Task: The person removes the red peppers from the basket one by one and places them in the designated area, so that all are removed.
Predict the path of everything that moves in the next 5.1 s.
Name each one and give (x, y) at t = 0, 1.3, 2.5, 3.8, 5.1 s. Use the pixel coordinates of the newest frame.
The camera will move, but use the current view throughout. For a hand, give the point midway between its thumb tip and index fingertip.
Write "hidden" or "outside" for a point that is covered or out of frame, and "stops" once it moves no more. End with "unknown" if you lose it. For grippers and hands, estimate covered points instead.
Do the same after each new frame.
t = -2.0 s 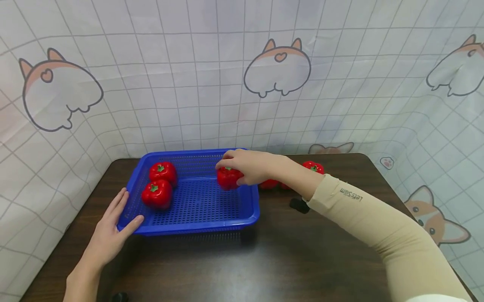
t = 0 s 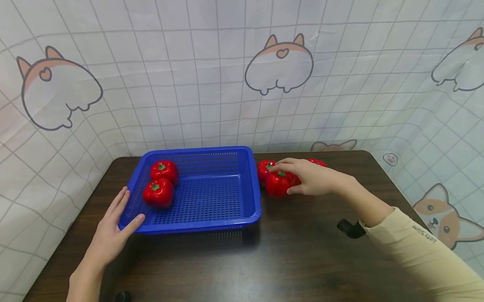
red bell pepper: (279, 184) (273, 192) (272, 187) stops
right hand: (277, 181) (272, 192) (246, 167) (168, 187) unknown

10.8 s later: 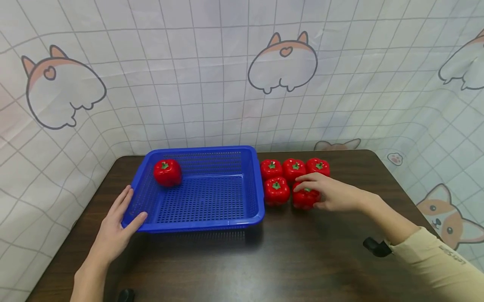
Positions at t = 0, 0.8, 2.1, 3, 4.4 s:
right hand: (302, 197) (298, 191) (236, 150) (189, 164) (169, 176)

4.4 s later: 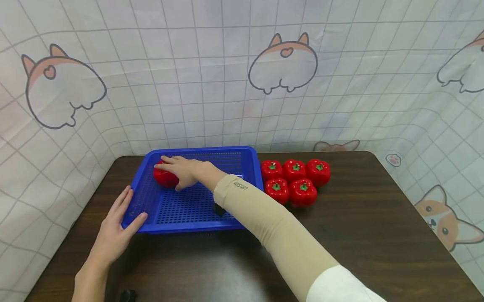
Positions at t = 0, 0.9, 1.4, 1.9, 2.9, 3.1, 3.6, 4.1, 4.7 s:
red bell pepper: (166, 174) (172, 176) (176, 178) (187, 181) (208, 183) (211, 185) (230, 187) (263, 180) (302, 179)
right hand: (168, 177) (169, 175) (173, 177) (183, 180) (205, 183) (210, 185) (227, 188) (257, 181) (295, 178)

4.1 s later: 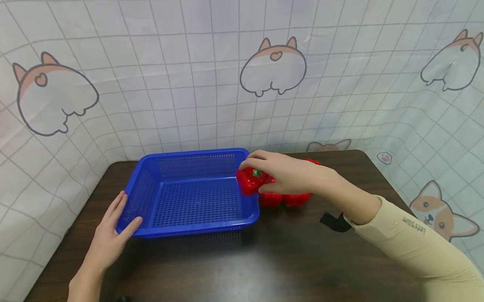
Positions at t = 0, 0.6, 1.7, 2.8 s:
red bell pepper: (254, 180) (292, 177) (327, 187) hidden
right hand: (249, 181) (286, 176) (320, 185) unknown

